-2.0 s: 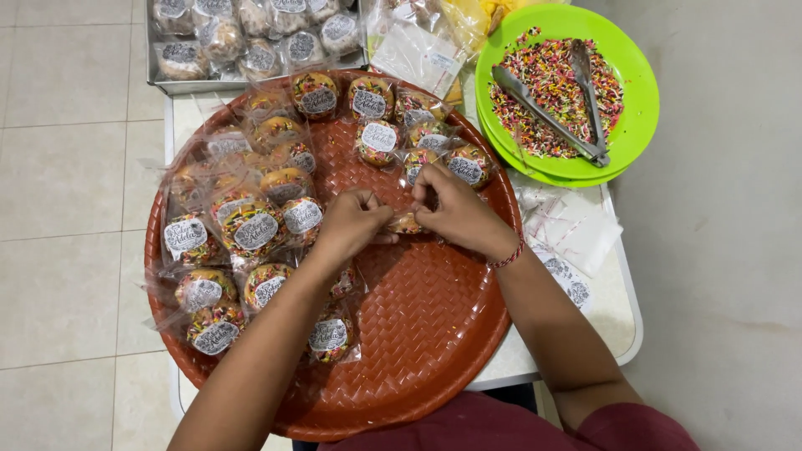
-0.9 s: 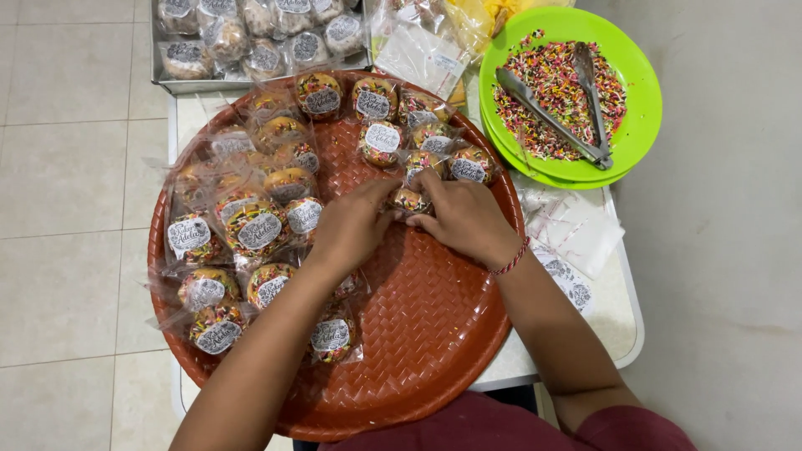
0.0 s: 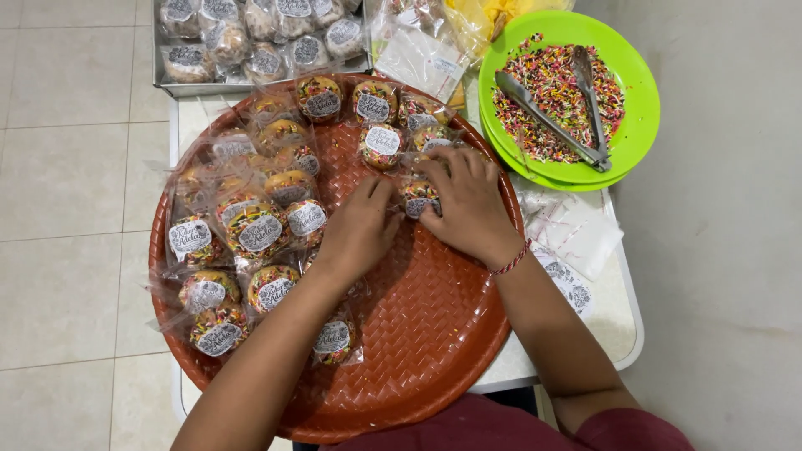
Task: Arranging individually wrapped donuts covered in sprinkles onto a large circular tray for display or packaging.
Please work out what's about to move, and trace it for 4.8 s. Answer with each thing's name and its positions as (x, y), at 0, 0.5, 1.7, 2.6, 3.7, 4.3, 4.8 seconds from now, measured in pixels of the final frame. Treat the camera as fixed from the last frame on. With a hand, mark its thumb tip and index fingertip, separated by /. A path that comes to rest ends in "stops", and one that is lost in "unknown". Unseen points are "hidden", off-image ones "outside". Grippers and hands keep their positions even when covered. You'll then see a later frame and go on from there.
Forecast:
wrapped sprinkle donut with label: (420, 199) (418, 204) (418, 204) (383, 146) (317, 103) stops
wrapped sprinkle donut with label: (320, 99) (320, 99) (395, 190) (404, 258) stops
left hand: (398, 224)/(392, 204) (401, 224)/(391, 215) (402, 218)/(386, 183) (386, 276)/(392, 244) (383, 276)/(397, 229) (388, 277)/(397, 235) (390, 277)/(393, 237)
right hand: (431, 206)/(420, 169) (437, 178)/(430, 154) (409, 167)/(400, 148) (394, 158)/(392, 139) (338, 98)/(333, 108) (335, 149)/(331, 139) (346, 146)/(338, 145)

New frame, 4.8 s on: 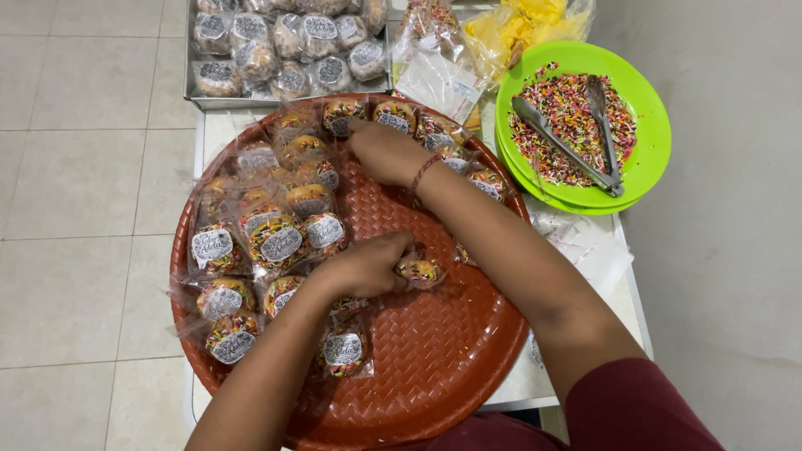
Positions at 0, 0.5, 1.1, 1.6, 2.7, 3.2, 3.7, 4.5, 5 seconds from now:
wrapped sprinkle donut with bright white label: (408, 161) (408, 161) (408, 161) (408, 161) (408, 161) (408, 161) (408, 161) (353, 148) (359, 151)
right hand: (368, 161)/(359, 159) (367, 163)/(368, 167) (385, 182)/(382, 181) (381, 201)/(374, 207) (412, 226)/(404, 229) (566, 131)/(553, 128) (527, 113)/(497, 97) (360, 139)/(350, 123) (443, 184)/(431, 157)

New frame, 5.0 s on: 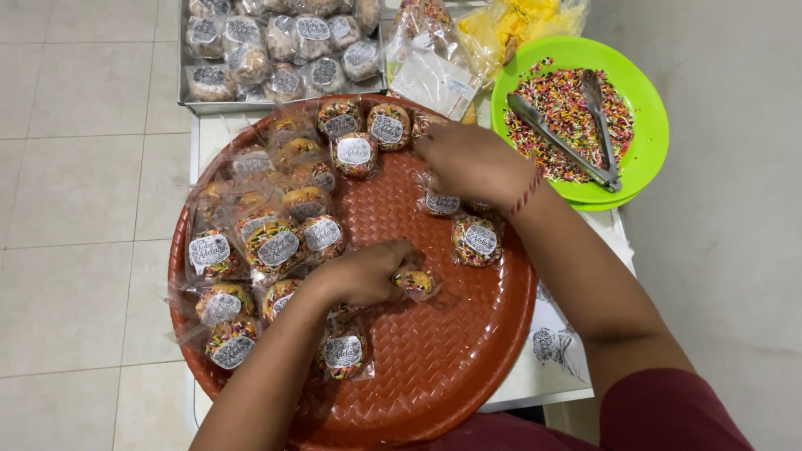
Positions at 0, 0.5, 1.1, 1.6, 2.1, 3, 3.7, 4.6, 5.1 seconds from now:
wrapped sprinkle donut with label: (440, 197) (403, 183) (394, 168) stops
wrapped sprinkle donut with label: (450, 163) (450, 163) (450, 163) (450, 163) (450, 163) (436, 176) stops
right hand: (440, 185)/(426, 158) (416, 160)/(403, 143) (403, 183)/(393, 155) (358, 178)/(341, 145) (421, 127)/(402, 111) (449, 175)/(437, 151) (462, 206)/(481, 193) (482, 271)/(483, 229) (485, 268)/(487, 224)

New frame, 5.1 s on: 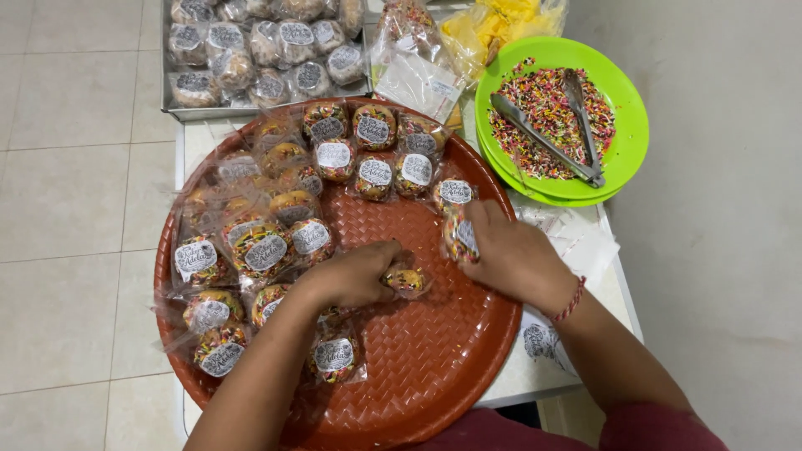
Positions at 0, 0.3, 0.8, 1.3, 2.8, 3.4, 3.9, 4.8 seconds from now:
wrapped sprinkle donut with label: (403, 281) (404, 281) (404, 281) (403, 281) (402, 271) (405, 237) (415, 240) (417, 248)
wrapped sprinkle donut with label: (461, 236) (447, 178) (448, 173) (447, 169) (446, 169) (451, 174) stops
left hand: (393, 303)/(395, 267) (393, 300)/(396, 264) (392, 302)/(394, 265) (393, 301)/(393, 267) (386, 297)/(395, 261) (408, 253)/(395, 228) (400, 225)/(400, 213) (410, 254)/(406, 244)
right hand: (471, 266)/(471, 222) (447, 210)/(460, 171) (447, 207)/(458, 162) (457, 217)/(464, 211) (414, 168)/(412, 132) (411, 259)/(405, 217) (420, 250)/(414, 221) (414, 243)/(413, 237)

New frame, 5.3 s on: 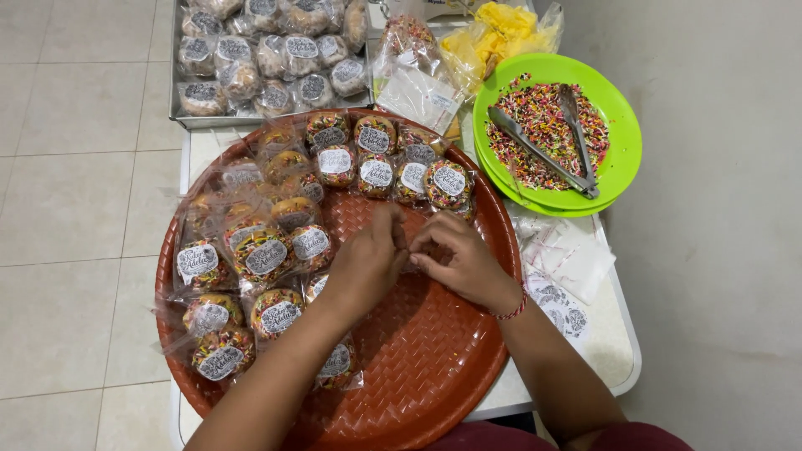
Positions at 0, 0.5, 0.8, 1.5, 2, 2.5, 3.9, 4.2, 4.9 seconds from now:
left hand: (401, 259)/(399, 224) (409, 260)/(414, 235) (412, 262)/(417, 238) (396, 252)/(395, 220) (381, 236)/(381, 214) (386, 236)/(383, 215) stops
right hand: (410, 258)/(412, 247) (422, 256)/(425, 254) (424, 256)/(427, 254) (453, 232)/(459, 234) (492, 214)/(502, 217) (553, 222)/(556, 220) (565, 214)/(568, 215) (589, 201)/(592, 199) (613, 206)/(597, 197)

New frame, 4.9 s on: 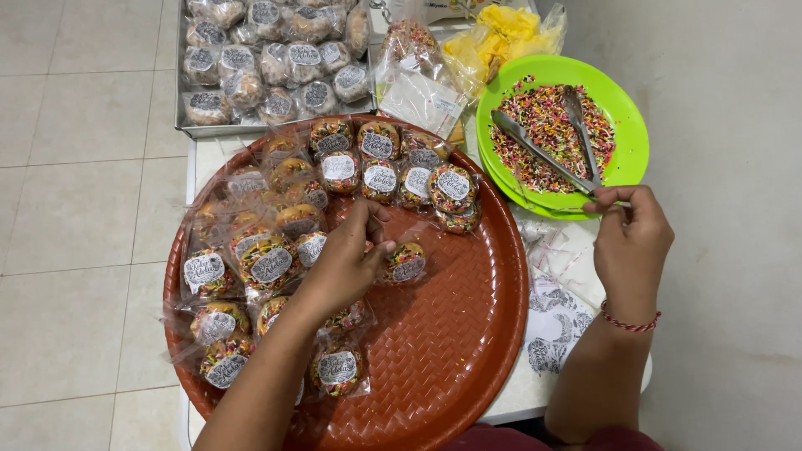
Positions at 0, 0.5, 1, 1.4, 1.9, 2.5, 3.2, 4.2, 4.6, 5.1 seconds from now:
wrapped sprinkle donut with label: (403, 262) (404, 261) (405, 258) (409, 257) (420, 246) (403, 242) (412, 237) (411, 249) (409, 249) (408, 243)
left hand: (390, 247)/(386, 227) (391, 245)/(385, 226) (388, 245)/(386, 222) (392, 243)/(389, 220) (414, 245)/(391, 205) (414, 245)/(406, 225) (405, 230)/(402, 226) (394, 245)/(385, 253) (394, 254)/(386, 250) (386, 238)/(403, 229)
right hand: (619, 210)/(602, 201) (626, 203)/(635, 193) (443, 252)/(439, 235) (418, 260)/(436, 201) (418, 253)/(434, 186) (416, 237)/(409, 220) (424, 225)/(419, 230) (428, 239)/(435, 251) (429, 250)/(438, 254) (435, 233)/(419, 227)

